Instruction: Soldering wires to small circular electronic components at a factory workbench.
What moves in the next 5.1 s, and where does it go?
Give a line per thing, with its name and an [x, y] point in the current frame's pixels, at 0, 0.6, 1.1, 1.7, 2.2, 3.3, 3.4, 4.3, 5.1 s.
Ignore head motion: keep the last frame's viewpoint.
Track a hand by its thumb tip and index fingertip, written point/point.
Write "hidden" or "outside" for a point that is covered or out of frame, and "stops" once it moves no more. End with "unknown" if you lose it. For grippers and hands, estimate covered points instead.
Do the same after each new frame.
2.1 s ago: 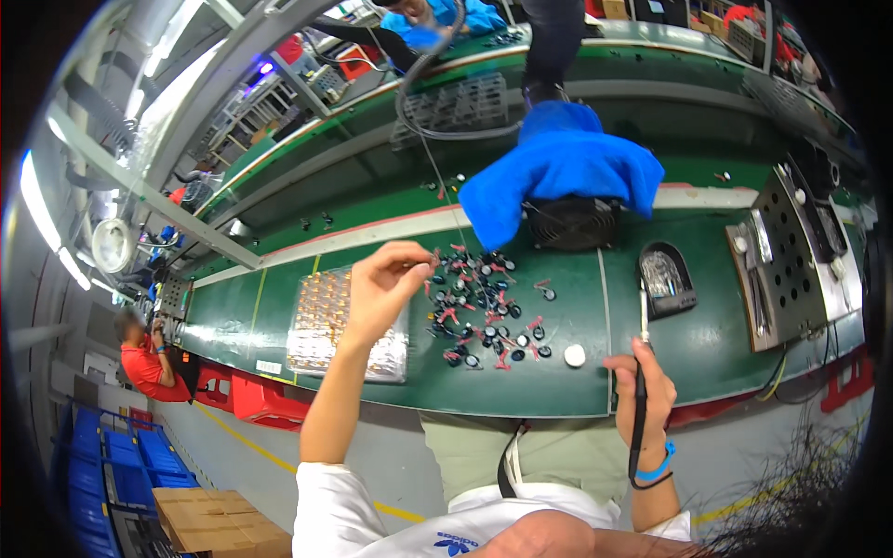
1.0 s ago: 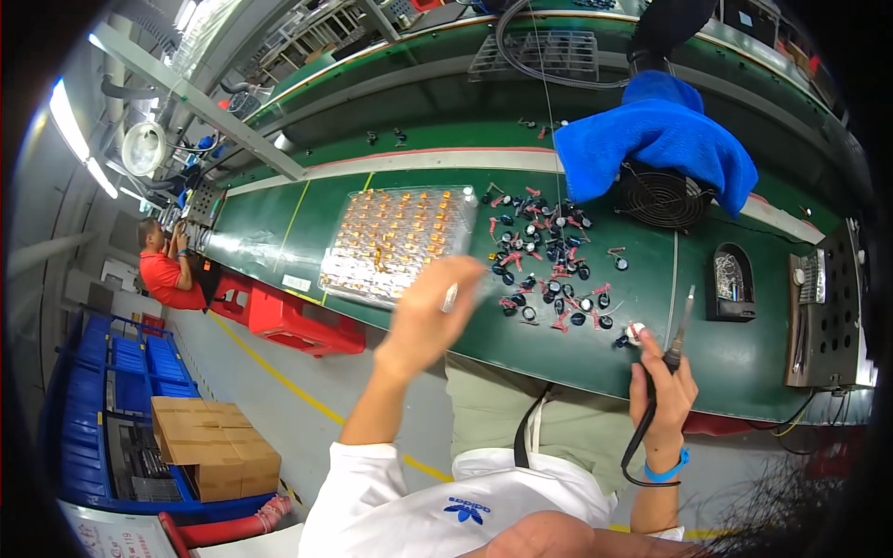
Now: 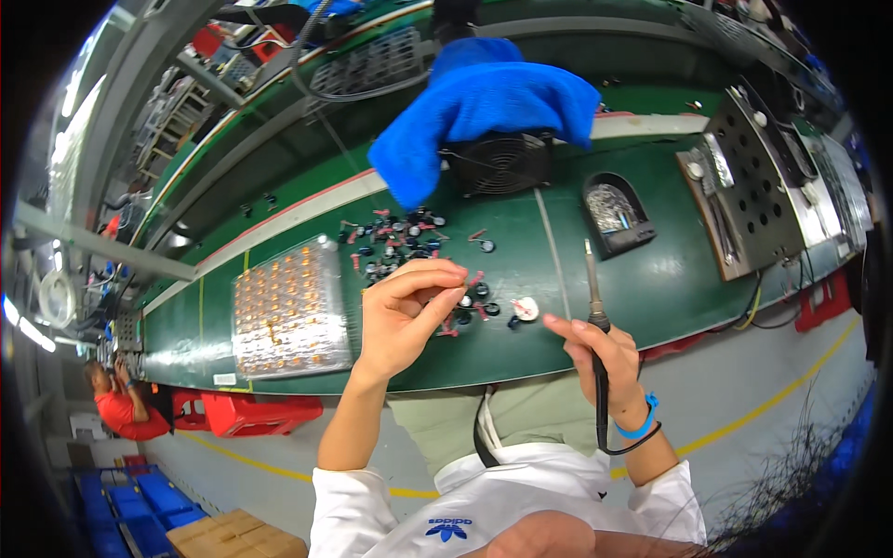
soldering iron: [599, 328] [592, 367] [592, 368] [592, 369] [592, 370] [657, 292] [637, 297] [601, 314] [606, 314]
round black component with red wires: [515, 321] [515, 321] [515, 321] [515, 321] [515, 321] [420, 268] [354, 236] hidden hidden
round black component with red wires: hidden hidden hidden hidden hidden hidden hidden [357, 227] [491, 305]
small brass-colored part: [465, 283] [520, 310] [521, 314] [523, 311] [522, 312] [418, 261] [349, 232] hidden hidden
left hand: [451, 295]/[457, 279] [505, 317]/[514, 309] [506, 317]/[515, 308] [511, 313]/[519, 304] [511, 313]/[519, 304] [404, 274]/[411, 262] [346, 235]/[351, 223] [350, 221]/[355, 206] [476, 308]/[478, 297]
right hand: [563, 346]/[572, 321] [575, 369]/[589, 347] unknown

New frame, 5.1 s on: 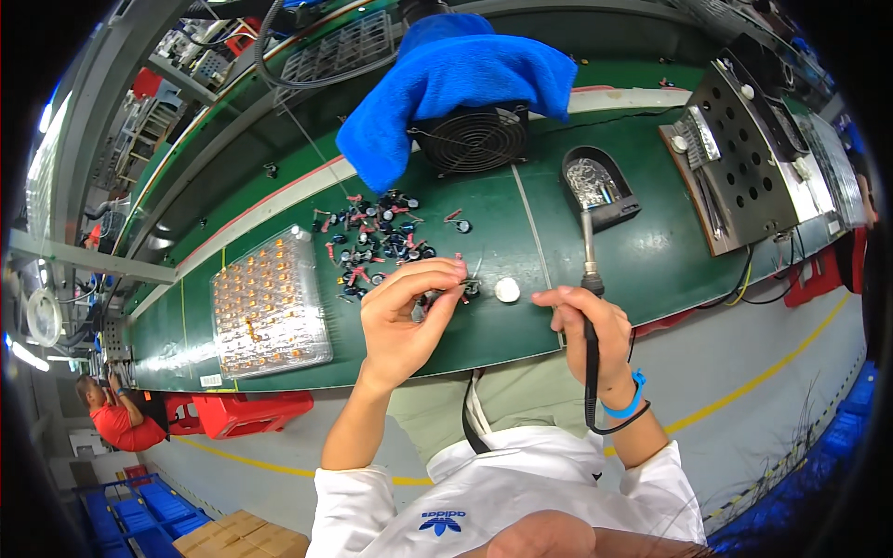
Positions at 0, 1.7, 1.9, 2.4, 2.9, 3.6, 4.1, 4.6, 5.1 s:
soldering iron: [592, 293] [592, 312] [600, 317] [586, 350] [569, 361] stops
round black component with red wires: [470, 287] [500, 308] stops
small brass-colored part: hidden [345, 271] [405, 268] [485, 263] [505, 292] [506, 295] [505, 295] [502, 305] [503, 303]
left hand: [455, 292]/[457, 280] [337, 282]/[340, 267] [389, 282]/[391, 264] [476, 270]/[478, 253] [496, 287]/[504, 280] [497, 290]/[505, 280] [497, 290]/[503, 281] [490, 303]/[496, 297] [491, 300]/[497, 293]
right hand: [562, 306]/[562, 286] [554, 321]/[563, 313] [560, 328]/[572, 319] [564, 383]/[578, 332] [552, 367]/[570, 341] stops

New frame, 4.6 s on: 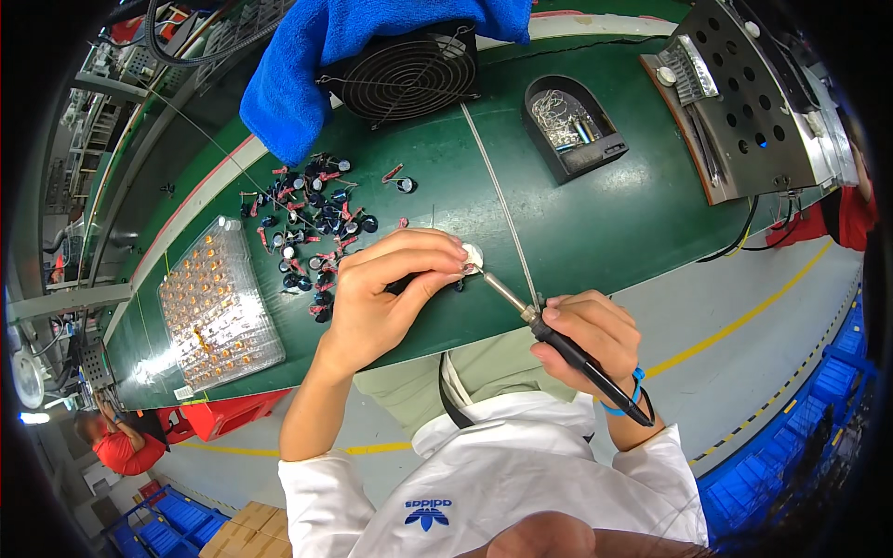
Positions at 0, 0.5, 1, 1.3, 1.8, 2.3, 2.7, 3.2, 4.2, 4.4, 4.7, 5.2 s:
soldering iron: [551, 336] [550, 338] [546, 340] [547, 341] [609, 242] [558, 245] [538, 246] [570, 245] [541, 255] [540, 256] [541, 257] [565, 307]
round black component with red wires: [459, 283] [459, 283] [459, 283] [459, 283] [459, 275] [251, 118] hidden hidden hidden hidden hidden hidden
round black component with red wires: hidden hidden hidden hidden hidden hidden hidden [438, 295] [465, 281] stops
small brass-colored part: [465, 271] [465, 269] [463, 267] [465, 268] [467, 261] [240, 134] hidden hidden hidden hidden hidden hidden
small brass-colored part: hidden hidden hidden hidden hidden hidden hidden hidden [205, 335] [212, 332] [206, 338] [439, 251]
left hand: [448, 274]/[454, 267] [449, 271]/[455, 263] [447, 268]/[453, 261] [445, 269]/[453, 263] [439, 269]/[447, 260] [198, 158]/[197, 147] [181, 170]/[184, 168] [396, 285]/[407, 278] [209, 347]/[202, 333] [214, 346]/[207, 334] [210, 342]/[204, 335] [427, 260]/[429, 246]
right hand: [529, 345]/[548, 313] [527, 345]/[547, 314] [524, 348]/[542, 317] [525, 349]/[543, 317] [575, 256]/[590, 219] [541, 250]/[549, 215] [524, 257]/[535, 225] [528, 267]/[534, 236] [510, 270]/[498, 264] [507, 268]/[497, 259] [509, 274]/[499, 263] [541, 338]/[550, 271]

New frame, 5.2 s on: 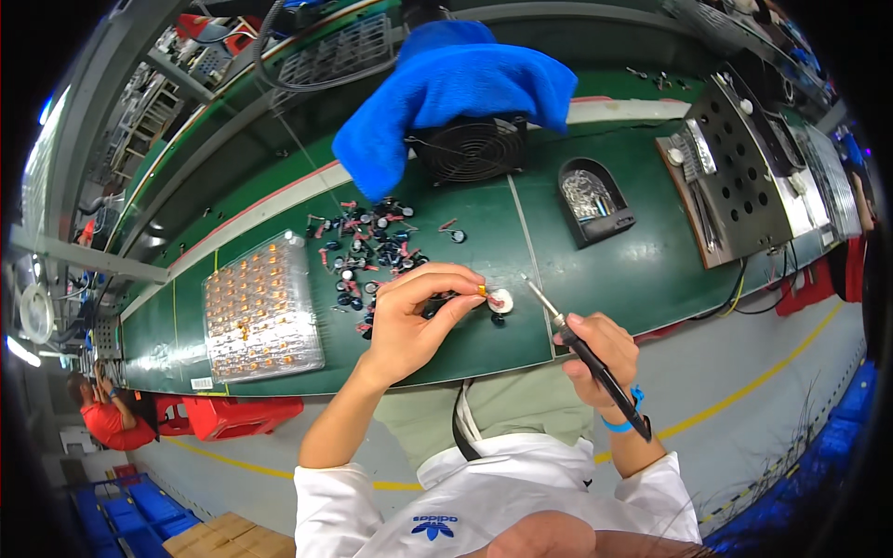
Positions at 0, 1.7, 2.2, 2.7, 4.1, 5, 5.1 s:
soldering iron: [578, 345] [567, 364] [569, 362] [617, 268] [580, 302] [565, 301] [565, 300]
round black component with red wires: [498, 318] [498, 318] [498, 318] [466, 303] hidden hidden hidden
small brass-colored part: [481, 292] [496, 308] [481, 297] [464, 285] hidden hidden hidden
left hand: [470, 298]/[474, 286] [483, 313]/[489, 303] unknown
right hand: [556, 369]/[568, 315] [546, 368]/[563, 345] [547, 368]/[565, 342] [609, 271]/[611, 237] [552, 315]/[553, 302] [540, 316]/[535, 301] [540, 315]/[536, 301]

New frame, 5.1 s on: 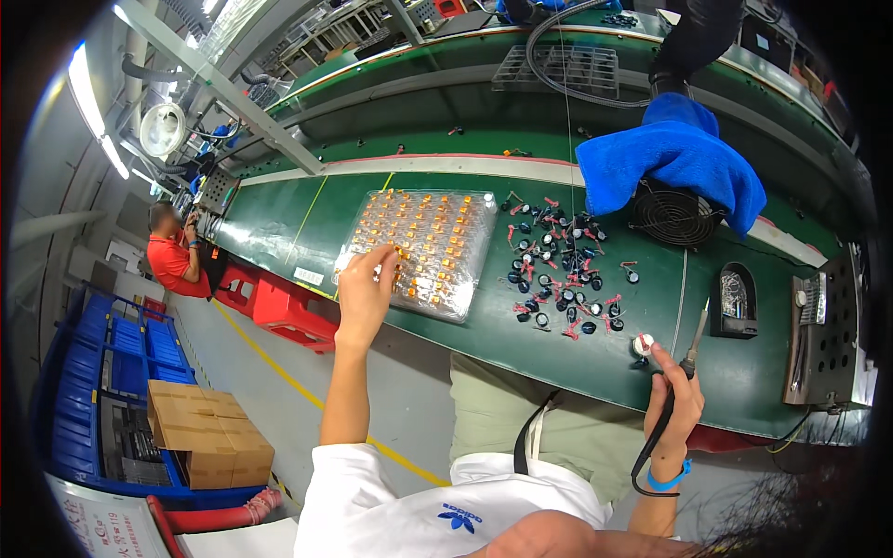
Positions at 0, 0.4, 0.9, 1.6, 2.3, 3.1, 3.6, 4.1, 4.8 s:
soldering iron: [685, 368] [691, 372] [687, 358] [668, 417] [664, 419] [668, 419] [670, 420] [737, 358] [684, 362]
small brass-colored part: [399, 252] [452, 258] [630, 364] [630, 344] [632, 345] [633, 347] [634, 348] [635, 337] hidden
left hand: [388, 258]/[386, 248] [441, 265]/[444, 253] [617, 364]/[628, 358] [621, 339]/[627, 336] [624, 342]/[631, 338] [623, 341]/[630, 337] [622, 341]/[630, 336] [624, 335]/[631, 328] [459, 146]/[454, 146]
right hand: [659, 372]/[666, 357] [658, 375]/[672, 362] [630, 371]/[674, 340] [654, 417]/[672, 396] [651, 412]/[668, 396] [652, 416]/[672, 401] [654, 416]/[674, 401] [728, 357]/[745, 333] [668, 362]/[690, 336]

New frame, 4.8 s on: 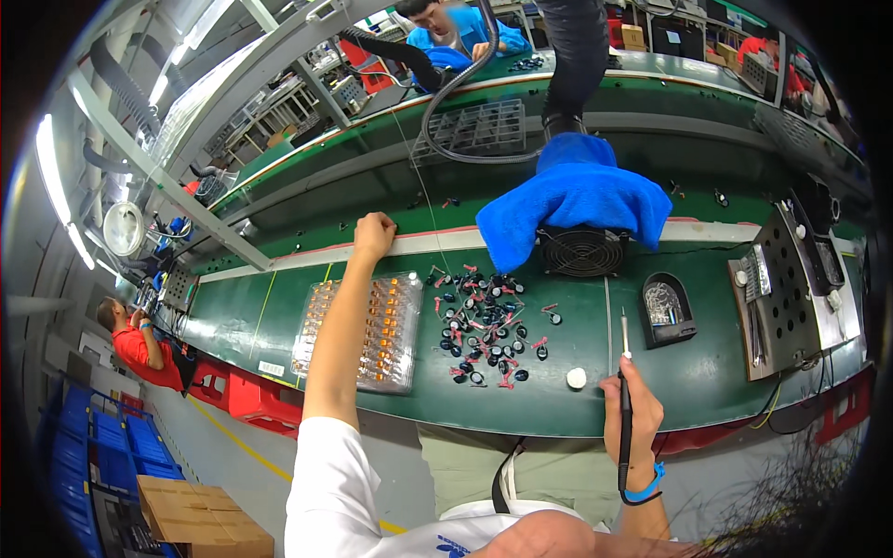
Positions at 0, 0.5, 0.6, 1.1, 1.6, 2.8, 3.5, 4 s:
soldering iron: [625, 379] [635, 381] [639, 381] [608, 390] [623, 386] [617, 434] stops
round black component with red wires: hidden [504, 358] [537, 383] [566, 379] stops
small brass-colored part: hidden hidden hidden hidden [366, 325] [568, 373] stops
left hand: [392, 225]/[388, 225] [494, 349]/[503, 326] [529, 374]/[541, 356] [563, 370]/[575, 356] [359, 335]/[361, 319] [555, 373]/[565, 368] [559, 375]/[567, 369] [565, 374]/[569, 366]
right hand: [610, 384]/[625, 355] [613, 394]/[628, 364] [613, 390]/[627, 363] [589, 396]/[588, 390] [597, 393]/[598, 384] [603, 431]/[618, 413] stops

